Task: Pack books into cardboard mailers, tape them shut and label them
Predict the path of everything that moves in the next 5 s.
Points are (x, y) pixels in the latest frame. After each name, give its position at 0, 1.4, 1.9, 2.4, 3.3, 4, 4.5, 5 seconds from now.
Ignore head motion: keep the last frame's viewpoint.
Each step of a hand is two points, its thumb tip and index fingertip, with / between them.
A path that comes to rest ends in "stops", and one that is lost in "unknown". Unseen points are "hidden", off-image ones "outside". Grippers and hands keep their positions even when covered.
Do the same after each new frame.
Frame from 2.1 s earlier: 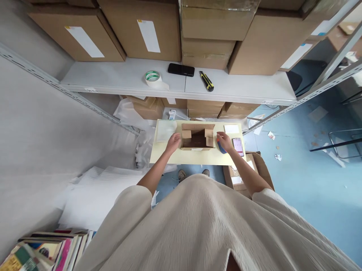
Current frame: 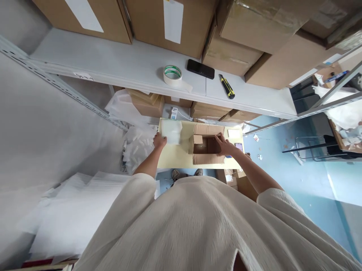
book wrapped in white foam: (171, 132) (173, 135) (202, 126) (210, 143) (210, 145) hidden hidden hidden
left hand: (166, 138)/(160, 134) (175, 139)/(167, 138) (193, 136)/(187, 129) (201, 144)/(203, 140) (200, 164)/(202, 153) (200, 144)/(205, 126) (199, 150)/(205, 142) (201, 152)/(202, 143)

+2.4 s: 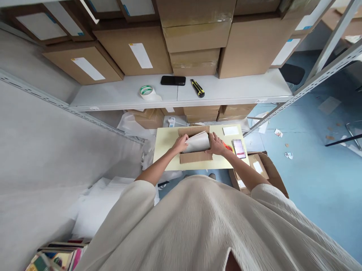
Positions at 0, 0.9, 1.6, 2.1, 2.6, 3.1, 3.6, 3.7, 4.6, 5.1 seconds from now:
blue and orange tape dispenser: (226, 147) (226, 147) (226, 147) (220, 148) (223, 147) (221, 134) (205, 135) (203, 135) stops
left hand: (187, 145)/(188, 141) (187, 164)/(189, 153) (187, 145)/(188, 127) (186, 151)/(193, 143) (188, 152)/(191, 144) (187, 153)/(190, 144) (187, 153)/(191, 145) (188, 153)/(191, 145) (189, 136)/(184, 131) (169, 144)/(164, 141)

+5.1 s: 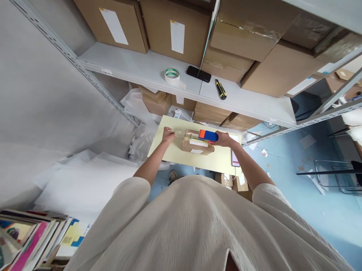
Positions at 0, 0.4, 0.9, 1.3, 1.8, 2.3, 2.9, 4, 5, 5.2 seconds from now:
blue and orange tape dispenser: (209, 136) (205, 136) (206, 136) (206, 136) (205, 136) (225, 142) (226, 146) (220, 144) (223, 151) (223, 151)
left hand: (174, 134)/(170, 129) (175, 138)/(171, 133) (184, 141)/(182, 137) (182, 141)/(184, 136) (194, 148)/(193, 131) (193, 146)/(192, 132) (192, 147)/(190, 132) (191, 149)/(191, 133) (184, 150)/(186, 142) (184, 150)/(186, 142)
right hand: (210, 143)/(214, 138) (209, 143)/(212, 137) (210, 143)/(213, 138) (210, 143)/(212, 137) (212, 143)/(211, 138) (232, 148)/(231, 144) (232, 152)/(230, 147) (219, 149)/(223, 147) (212, 149)/(211, 149) (210, 149)/(212, 149)

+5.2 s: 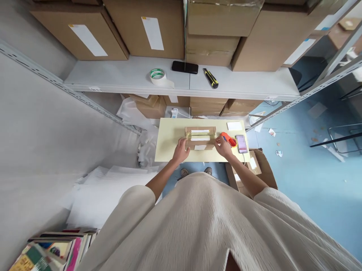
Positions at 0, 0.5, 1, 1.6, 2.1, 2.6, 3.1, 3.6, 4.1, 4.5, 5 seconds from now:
small cardboard mailer box with white label: (200, 139) (195, 133) (195, 129) (194, 128) (193, 130) (194, 129) (194, 131) (196, 130) (194, 132) stops
blue and orange tape dispenser: (228, 140) (228, 140) (228, 140) (228, 140) (228, 140) (226, 139) (226, 138) (223, 128) (213, 125) (212, 130) (223, 136)
left hand: (188, 147)/(188, 139) (185, 143)/(185, 135) (185, 141)/(182, 126) (184, 143)/(183, 134) (196, 143)/(198, 133) (201, 140)/(201, 130) (201, 141)/(199, 131) (202, 131)/(201, 127) (206, 117)/(203, 118) (207, 124)/(203, 120) (211, 121)/(206, 115)
right hand: (214, 141)/(215, 140) (209, 136)/(210, 133) (202, 138)/(206, 127) (206, 139)/(206, 134) (213, 142)/(213, 138) (224, 142)/(225, 141) (225, 143)/(225, 142) (228, 127)/(227, 131) (213, 133)/(217, 129) (210, 137)/(216, 134) (220, 142)/(226, 141)

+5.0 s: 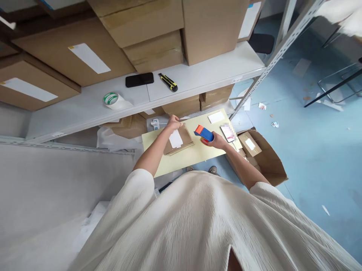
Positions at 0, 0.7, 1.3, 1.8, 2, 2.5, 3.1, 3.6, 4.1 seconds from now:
small cardboard mailer box with white label: (176, 139) (180, 142) (176, 140) (175, 141) (176, 140) (176, 139) (178, 138) (178, 137) (178, 130)
blue and orange tape dispenser: (204, 135) (207, 145) (203, 146) (203, 147) (203, 147) (204, 140) (212, 144) (211, 147) (208, 143)
left hand: (188, 125)/(181, 119) (193, 131)/(194, 122) (193, 133)/(194, 132) (191, 143)/(191, 140) (194, 144)/(194, 139) (194, 137)/(194, 130) (190, 124)/(182, 115) (190, 152)/(194, 139) (195, 130)/(189, 120)
right hand: (203, 143)/(209, 138) (205, 152)/(205, 150) (201, 153)/(202, 152) (202, 154)/(203, 152) (202, 154)/(203, 152) (204, 146)/(204, 145) (212, 150)/(213, 150) (213, 153)/(212, 151) (209, 148)/(209, 149)

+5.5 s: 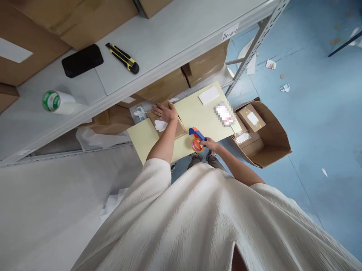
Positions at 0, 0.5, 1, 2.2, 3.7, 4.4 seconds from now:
small cardboard mailer box with white label: (167, 122) (166, 121) (166, 121) (166, 127) (165, 128) (167, 137)
blue and orange tape dispenser: (197, 139) (201, 134) (199, 141) (200, 134) hidden (168, 44)
left hand: (175, 105)/(163, 100) (187, 130)/(183, 116) (178, 105)/(166, 102) (180, 117)/(173, 109) (181, 119)/(174, 108) (172, 142)/(169, 129)

